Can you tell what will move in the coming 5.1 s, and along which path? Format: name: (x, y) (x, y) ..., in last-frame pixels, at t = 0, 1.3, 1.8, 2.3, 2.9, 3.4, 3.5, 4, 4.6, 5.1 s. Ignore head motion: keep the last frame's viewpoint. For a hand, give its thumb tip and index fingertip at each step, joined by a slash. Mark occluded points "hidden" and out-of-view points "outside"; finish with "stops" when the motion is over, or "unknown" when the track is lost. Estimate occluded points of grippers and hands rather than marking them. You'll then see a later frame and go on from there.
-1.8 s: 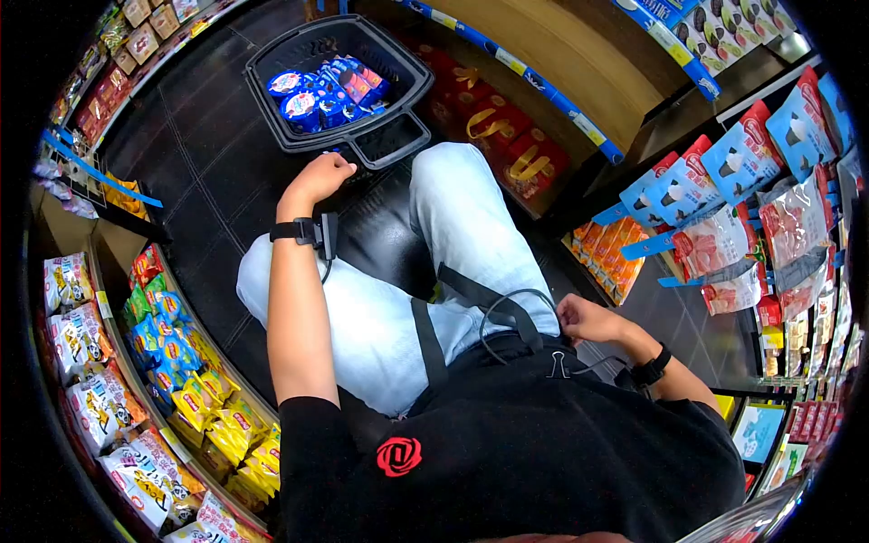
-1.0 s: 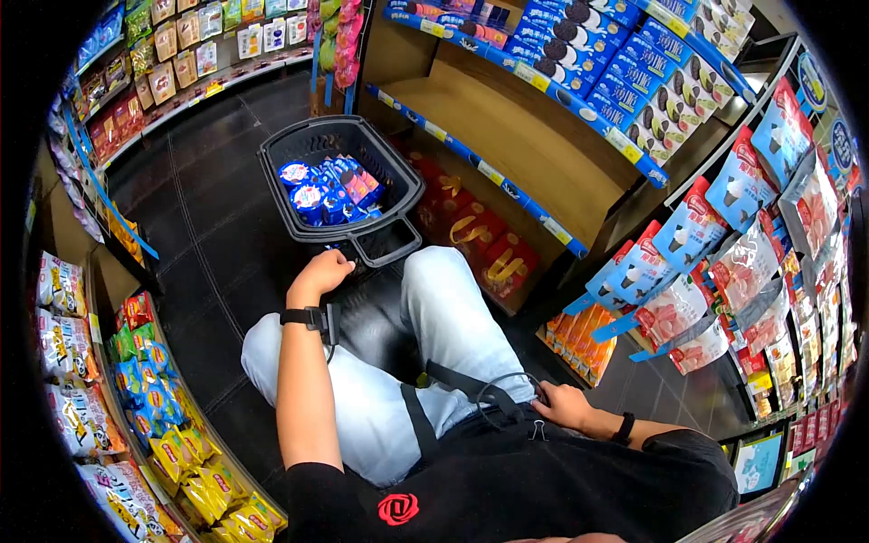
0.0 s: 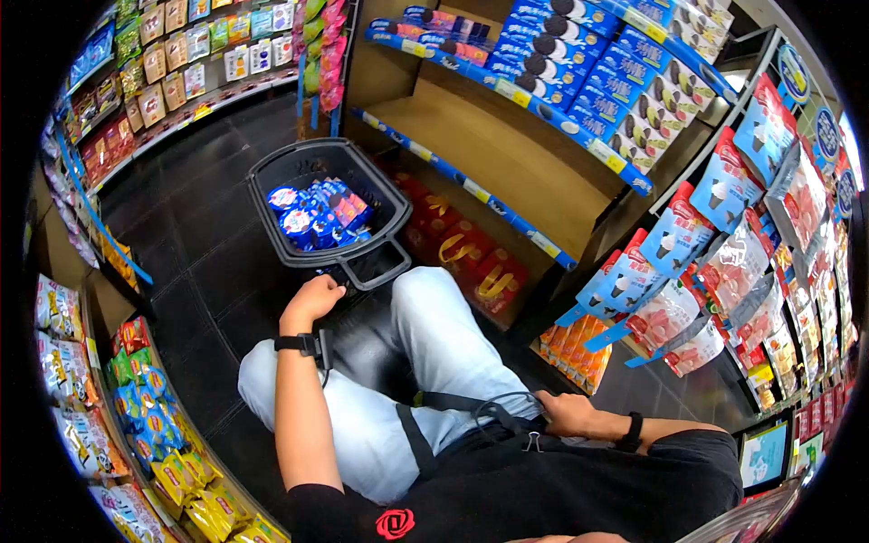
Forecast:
blue and pink Oreo box: (345, 205) (340, 198) (339, 203) (348, 183) (333, 184) (335, 177) (337, 178) (324, 157) (339, 145) (320, 161)
left hand: (343, 286)/(335, 288) (352, 205)/(350, 198) (348, 185)/(346, 179) (312, 200)/(306, 198) (304, 188)/(300, 184) (319, 186)/(312, 187) (321, 185)/(314, 186) (324, 156)/(325, 156) (334, 144)/(335, 146) (309, 150)/(311, 146)
right hand: (547, 426)/(540, 392) (348, 199)/(355, 200) (339, 209)/(354, 186) (356, 174)/(355, 182) (338, 170)/(341, 178) (344, 171)/(346, 175) (348, 173)/(348, 174) (353, 165)/(347, 156) (358, 145)/(362, 135) (339, 165)/(338, 149)

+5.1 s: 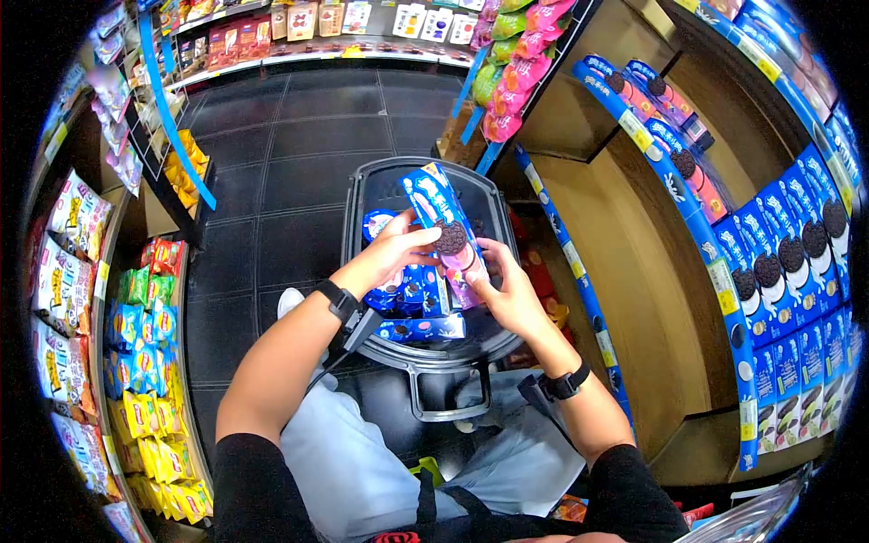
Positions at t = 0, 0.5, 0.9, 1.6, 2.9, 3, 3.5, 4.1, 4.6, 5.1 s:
left hand: (436, 225)/(443, 211) (430, 218)/(427, 212) stops
right hand: (469, 273)/(479, 240) (512, 460)/outside (510, 464)/(607, 516) (506, 467)/(578, 497) (496, 229)/(487, 231) (498, 230)/(487, 229) (500, 233)/(496, 235) (519, 235)/(516, 240) (521, 236)/(520, 243) (514, 234)/(512, 237)

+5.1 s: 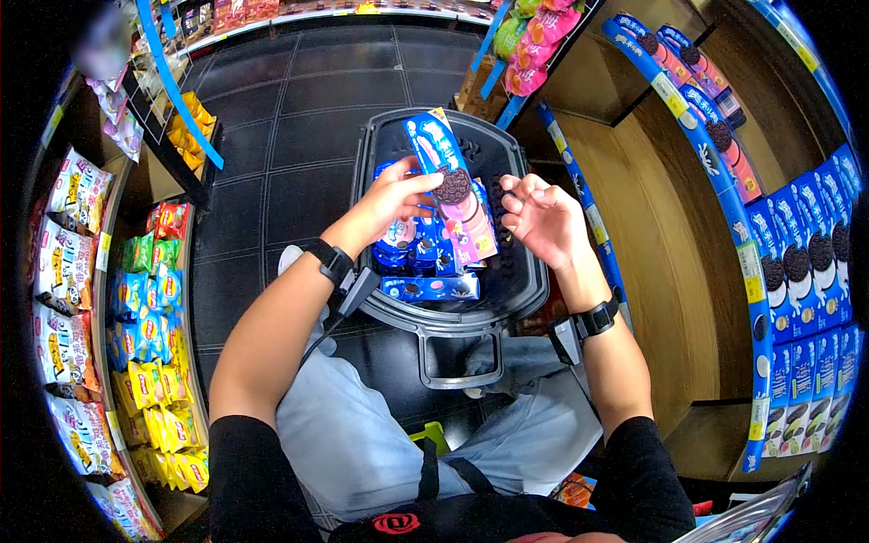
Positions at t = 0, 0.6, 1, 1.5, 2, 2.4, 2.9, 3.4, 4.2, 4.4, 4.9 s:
blue and pink Oreo box: (452, 186) (454, 187) (474, 172) (729, 53) (730, 97) (736, 99) (693, 54) (687, 49) stops
left hand: (438, 172)/(440, 162) (445, 174)/(442, 160) (449, 169)/(455, 165) (424, 167)/(431, 163) (423, 175)/(430, 168) (459, 214)/(460, 196) (518, 266)/(522, 243) (501, 235)/(505, 218) (428, 165)/(433, 156) (411, 157)/(413, 152) (417, 163)/(418, 156)
right hand: (540, 189)/(537, 192) (487, 204)/(497, 197) (506, 195)/(525, 183) (744, 74)/(756, 63) (749, 114)/(752, 108) (764, 142)/(757, 107) (717, 82)/(719, 78) (715, 76)/(723, 76) (624, 51)/(630, 38) (488, 185)/(497, 175) (466, 248)/(494, 231)

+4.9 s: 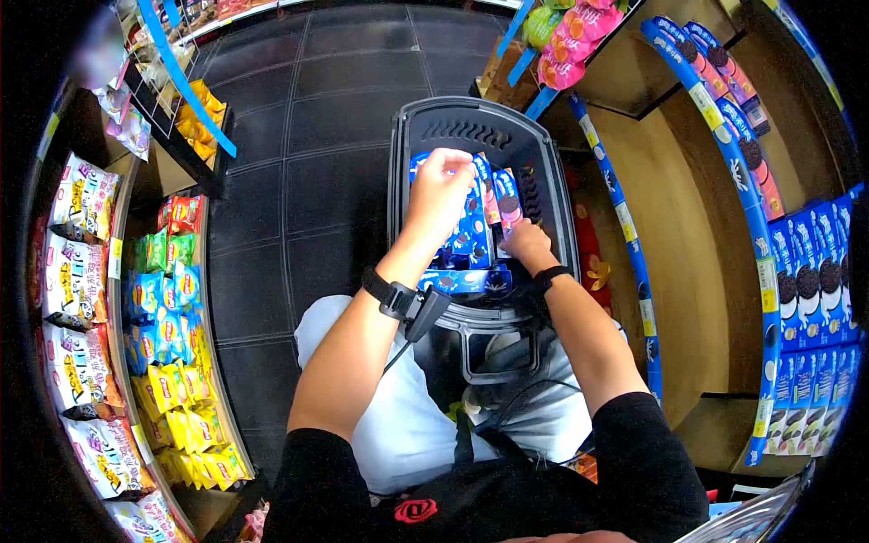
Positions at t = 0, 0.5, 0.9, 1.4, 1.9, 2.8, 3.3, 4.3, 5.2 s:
blue and pink Oreo box: (508, 201) (520, 202) (528, 207) (551, 203) (753, 66) (722, 58) (715, 50) stops
blue and pink Oreo box: (487, 193) hidden hidden hidden hidden hidden hidden (492, 208) (523, 189)
left hand: (471, 166)/(470, 158) (494, 184)/(489, 176) (538, 192)/(531, 196) (540, 206)/(540, 182) (541, 203)/(548, 188) (547, 208)/(555, 198) (542, 197)/(550, 188) (464, 145)/(469, 137) (503, 176)/(508, 153)
right hand: (501, 241)/(527, 224) (537, 205)/(550, 224) (567, 265)/(583, 241) (593, 247)/(595, 206) (774, 98)/(784, 84) (750, 83)/(764, 88) (750, 77)/(759, 77) (492, 226)/(509, 213) (553, 239)/(595, 190)

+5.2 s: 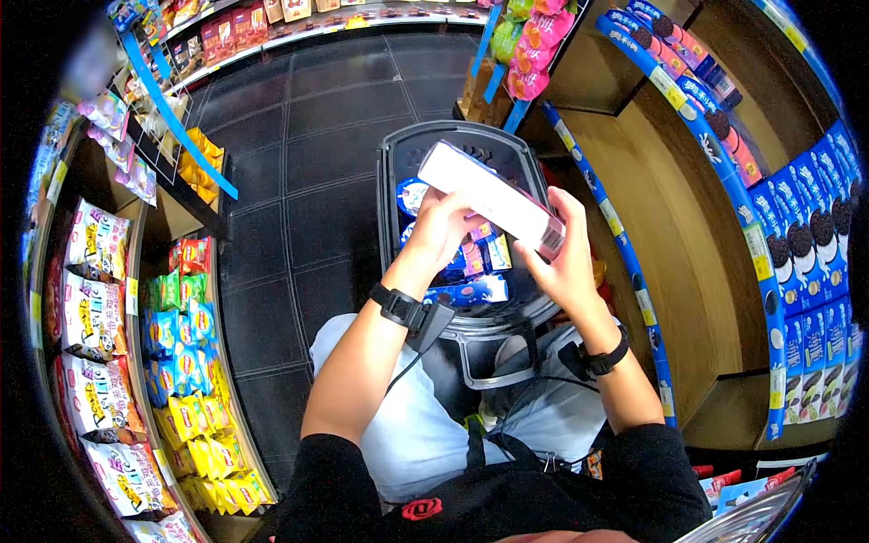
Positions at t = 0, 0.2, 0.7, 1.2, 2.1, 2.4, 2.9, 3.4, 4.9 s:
blue and pink Oreo box: (492, 198) (497, 204) (508, 210) (673, 70) (700, 36) (696, 35) (732, 35) (752, 91) (731, 89)
left hand: (468, 189)/(472, 167) (462, 213)/(485, 156) (495, 195)/(503, 187) (476, 189)/(475, 168) (479, 187)/(489, 170) (480, 184)/(491, 171) (478, 187)/(491, 172) (472, 191)/(484, 179) (453, 182)/(467, 170)
right hand: (524, 239)/(554, 188) (525, 250)/(541, 211) (542, 255)/(565, 217) (699, 105)/(717, 88) (695, 38)/(708, 38) (696, 41)/(706, 35) (748, 52)/(755, 40) (778, 118)/(775, 103) (730, 87)/(734, 63)

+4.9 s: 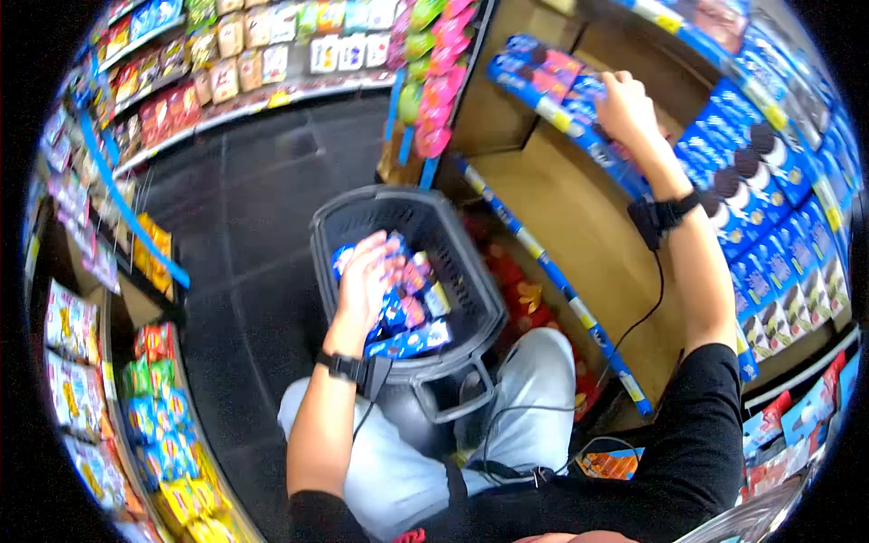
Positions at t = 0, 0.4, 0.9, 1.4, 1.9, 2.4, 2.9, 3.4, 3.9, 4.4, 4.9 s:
blue and pink Oreo box: (604, 98) (609, 112) (612, 99) (621, 102) (629, 105) (627, 103) (617, 100) (615, 119) stops
blue and pink Oreo box: (411, 341) (411, 341) (411, 341) (411, 341) (411, 341) (411, 341) (411, 341) (411, 341) (400, 345) (403, 336) (437, 301)
left hand: (373, 244)/(384, 231) (334, 242)/(340, 231) (357, 236)/(363, 225) (360, 238)/(367, 226) (358, 237)/(366, 226) (357, 237)/(366, 226) (354, 238)/(362, 227) (343, 236)/(352, 225) (333, 240)/(338, 228) (344, 238)/(349, 228) (367, 245)/(373, 239)
right hand: (602, 96)/(605, 72) (474, 243)/(477, 223) (620, 107)/(622, 91) (633, 109)/(636, 106) (647, 101)/(648, 101) (645, 101)/(646, 101) (619, 102)/(622, 100) (554, 107)/(555, 104) (450, 336)/(431, 319) (424, 324)/(424, 307) (473, 283)/(471, 285)

